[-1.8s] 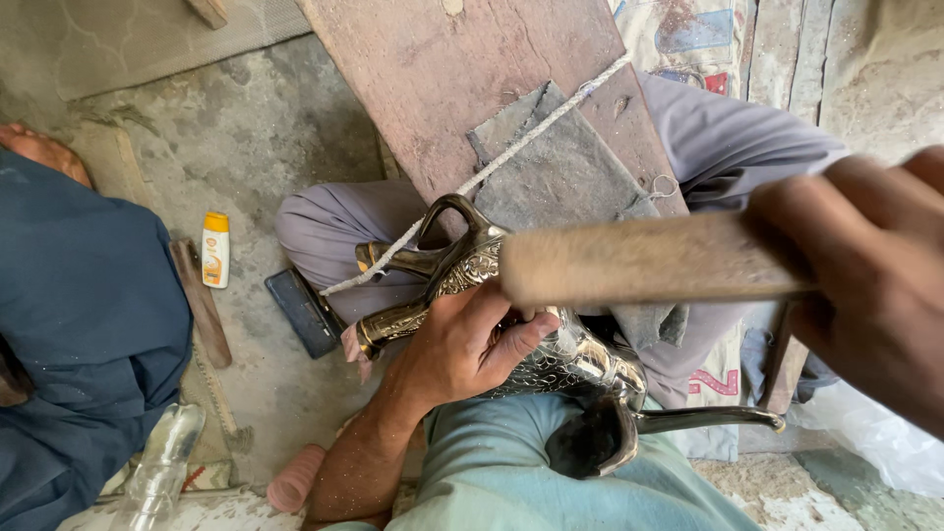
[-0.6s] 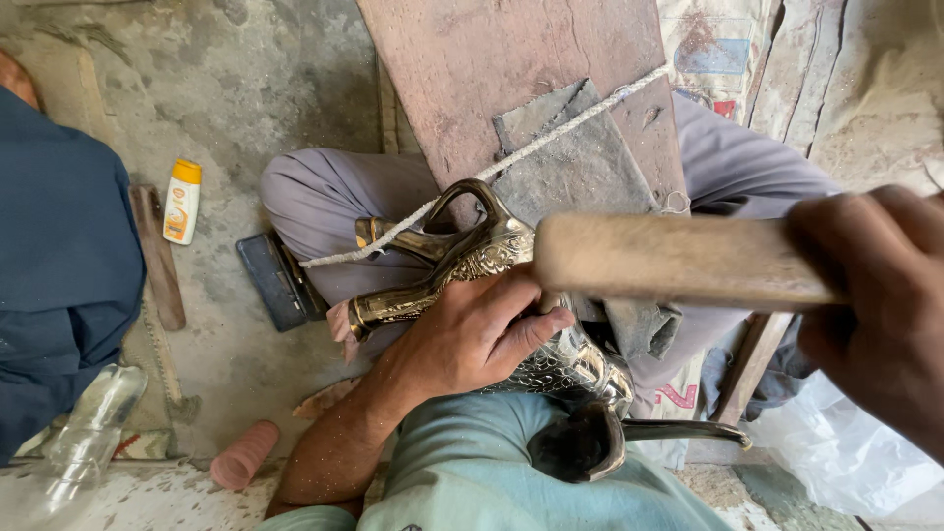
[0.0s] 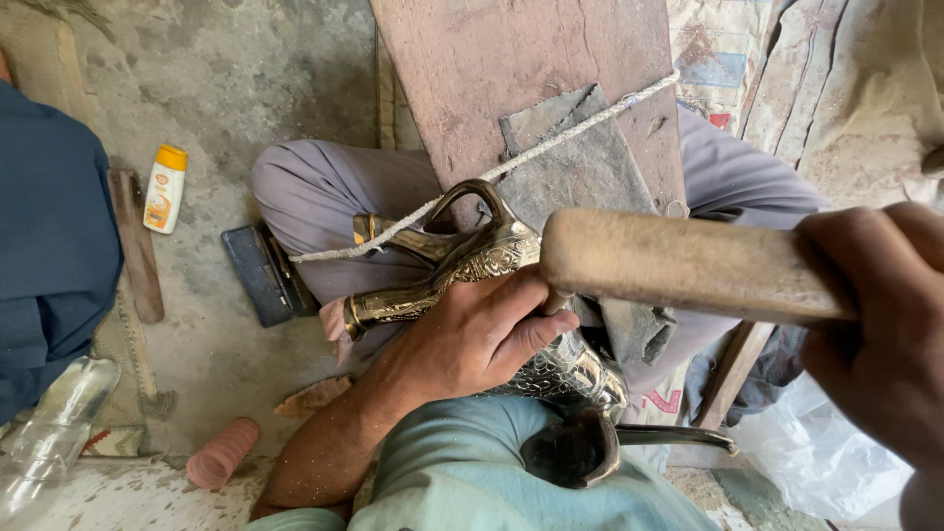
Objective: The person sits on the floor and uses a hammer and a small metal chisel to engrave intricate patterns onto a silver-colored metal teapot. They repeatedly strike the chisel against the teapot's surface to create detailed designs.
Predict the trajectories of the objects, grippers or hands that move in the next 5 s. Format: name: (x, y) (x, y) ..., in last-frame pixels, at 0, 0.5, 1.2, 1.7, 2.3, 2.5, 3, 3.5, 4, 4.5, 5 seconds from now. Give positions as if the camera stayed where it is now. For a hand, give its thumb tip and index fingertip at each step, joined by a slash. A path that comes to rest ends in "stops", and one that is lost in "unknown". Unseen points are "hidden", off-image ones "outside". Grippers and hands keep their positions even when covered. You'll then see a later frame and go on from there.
wooden mallet stick: (723, 267) (856, 256) (816, 219) (764, 218) (735, 241) (734, 247) (785, 234) (774, 233) (780, 277) (759, 221) (787, 215)
small metal chisel: (555, 301) (423, 290) (566, 268) (586, 279) (576, 268) (577, 270) (585, 272) (587, 272) (576, 272) (557, 263) (564, 264)
left hand: (570, 327)/(564, 288) (480, 312)/(456, 282) (565, 314)/(573, 244) (570, 315)/(580, 258) (569, 308)/(577, 246) (568, 312)/(579, 251) (568, 313)/(584, 257) (565, 307)/(584, 260) (569, 312)/(577, 258) (564, 299)/(555, 245) (569, 301)/(558, 255)
right hand: (817, 303)/(808, 227) (755, 317)/(801, 301) (752, 301)/(820, 257) (811, 280)/(835, 207) (777, 285)/(817, 222) (785, 283)/(825, 230) (787, 297)/(826, 229) (795, 298)/(826, 227) (787, 300)/(817, 233) (797, 260)/(830, 197) (791, 271)/(823, 194)

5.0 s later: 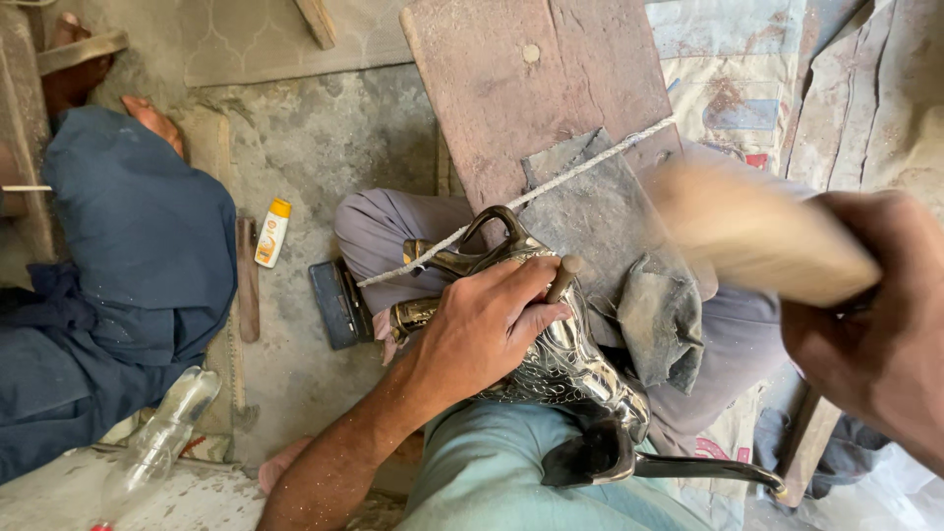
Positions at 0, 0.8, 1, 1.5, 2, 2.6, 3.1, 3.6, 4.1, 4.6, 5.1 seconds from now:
wooden mallet stick: (774, 239) (781, 256) (807, 250) (729, 275) (853, 234) (842, 225) (705, 256) (760, 231) (731, 253) (698, 272) (821, 255)
small metal chisel: (561, 280) (563, 282) (563, 284) (560, 288) (558, 280) (556, 281) (556, 290) (561, 289) (565, 291) (561, 302) (569, 301)
left hand: (567, 314)/(555, 271) (567, 315)/(558, 273) (567, 317)/(560, 272) (565, 318)/(566, 265) (563, 315)/(559, 266) (558, 323)/(552, 275) (560, 327)/(553, 280) (563, 328)/(560, 282) (562, 329)/(568, 281) (562, 331)/(565, 287) (558, 335)/(567, 292)
right hand: (788, 293)/(802, 217) (776, 312)/(794, 232) (786, 307)/(812, 230) (824, 307)/(828, 234) (816, 311)/(810, 240) (774, 287)/(772, 238) (773, 279)/(759, 213) (765, 283)/(757, 219) (777, 275)/(772, 224) (750, 294)/(755, 242) (750, 305)/(752, 253)

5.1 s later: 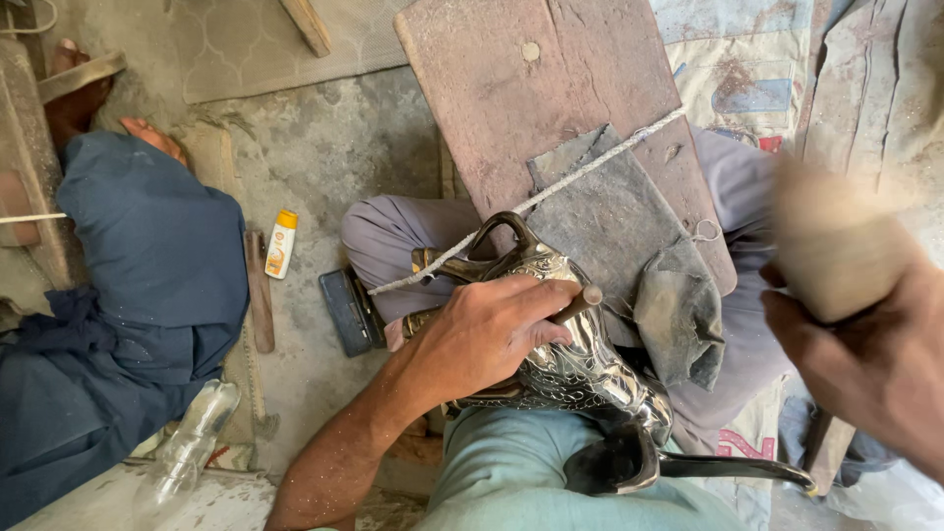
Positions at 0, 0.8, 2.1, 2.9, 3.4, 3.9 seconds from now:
wooden mallet stick: (838, 251) (858, 197) (724, 309) (685, 278) (846, 217) (835, 253)
right hand: (764, 303)/(765, 250) (774, 289)/(776, 245) (805, 337)/(804, 270) (748, 309)/(739, 266) (799, 297)/(786, 241) (803, 307)/(781, 260)

